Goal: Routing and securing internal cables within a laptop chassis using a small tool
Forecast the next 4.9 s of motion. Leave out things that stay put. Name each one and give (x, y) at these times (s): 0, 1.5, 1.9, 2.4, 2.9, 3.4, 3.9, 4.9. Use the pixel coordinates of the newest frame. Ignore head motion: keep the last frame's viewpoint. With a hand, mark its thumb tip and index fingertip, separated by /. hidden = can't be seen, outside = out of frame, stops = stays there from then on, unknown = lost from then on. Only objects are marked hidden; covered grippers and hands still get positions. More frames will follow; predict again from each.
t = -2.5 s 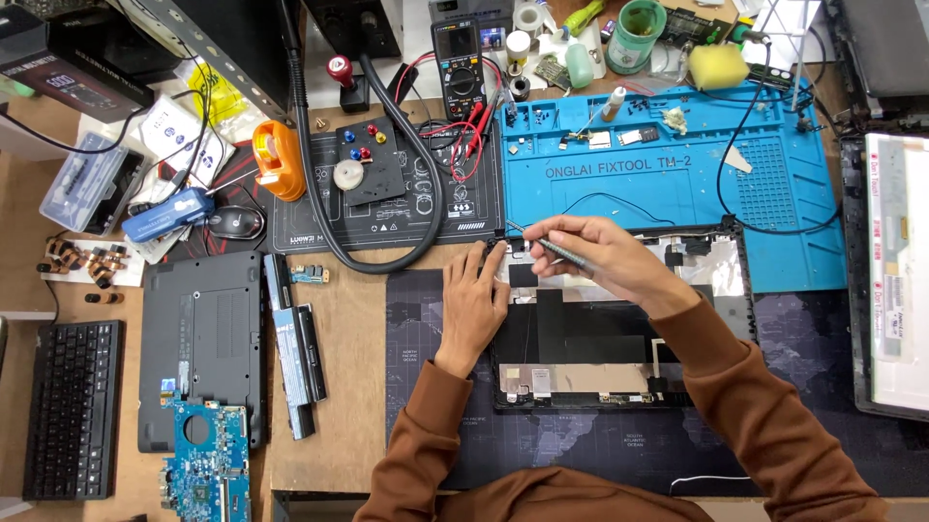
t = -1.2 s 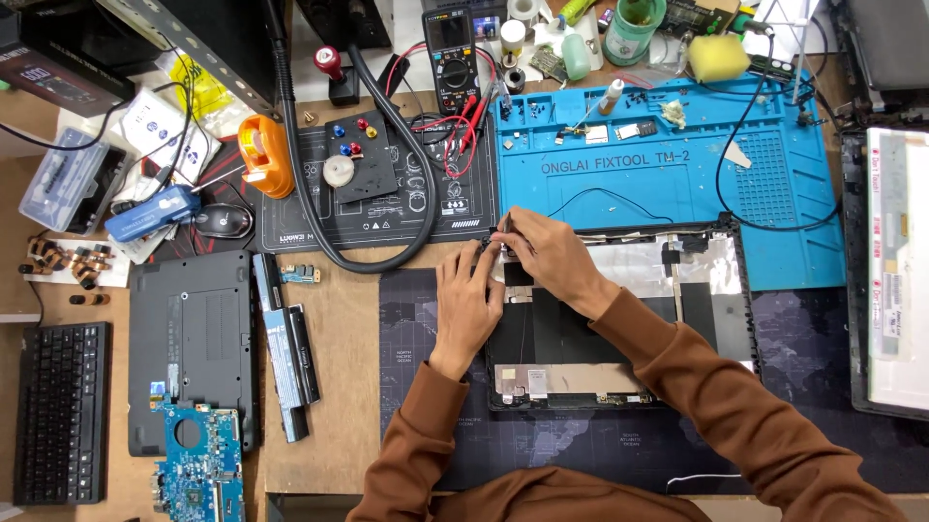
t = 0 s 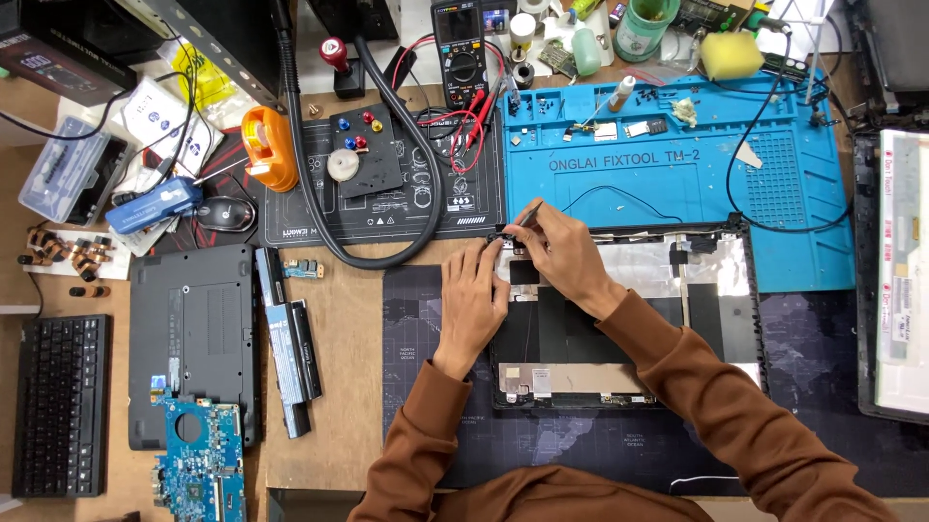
metal tweezers: (524, 219) (511, 222) (505, 231) (614, 189) (638, 217) (594, 245) (568, 243) (571, 238)
left hand: (492, 276)/(501, 242) (493, 279)/(495, 247) (493, 278)/(494, 246) (493, 279)/(505, 243) (495, 279)/(506, 244) (550, 248)/(552, 237) (544, 241)/(541, 244) (548, 240)/(545, 241)
right hand: (509, 226)/(517, 227) (500, 233)/(508, 230) (494, 237)/(499, 238) (574, 204)/(578, 202) (634, 236)/(627, 236) (586, 256)/(587, 248) (569, 248)/(563, 243) (570, 241)/(562, 232)

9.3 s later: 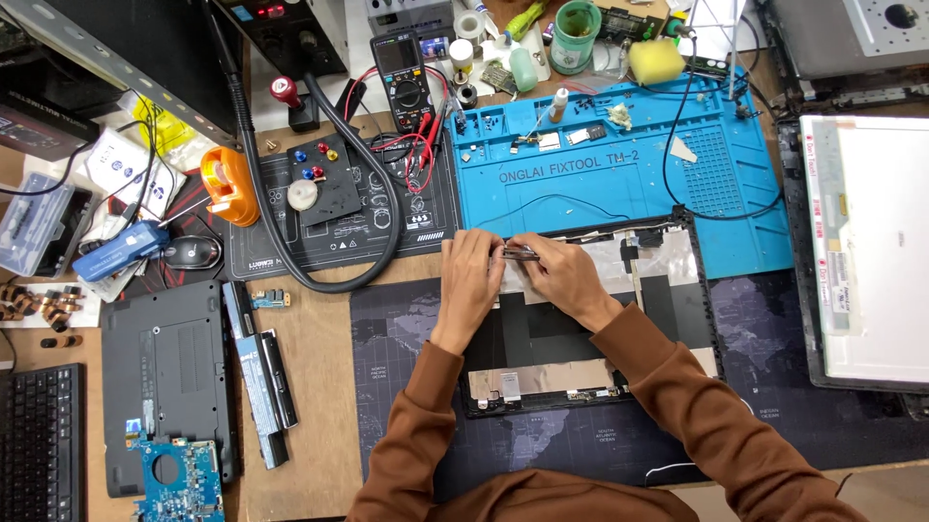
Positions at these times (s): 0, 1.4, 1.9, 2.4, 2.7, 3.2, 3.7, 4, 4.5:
metal tweezers: (520, 254) (541, 242) (571, 223) (549, 265) (549, 267) (536, 253) (520, 248) stops
left hand: (500, 249)/(499, 252) (504, 260)/(505, 256) (504, 275)/(503, 269) (505, 283)/(507, 270) (504, 287)/(508, 268) stops
right hand: (519, 252)/(512, 242) (532, 252)/(520, 236) (567, 231)/(566, 224) (541, 267)/(536, 258) (542, 271)/(540, 265) (524, 257)/(521, 245) (516, 255)/(510, 242) (521, 259)/(512, 247) (515, 254)/(510, 246)

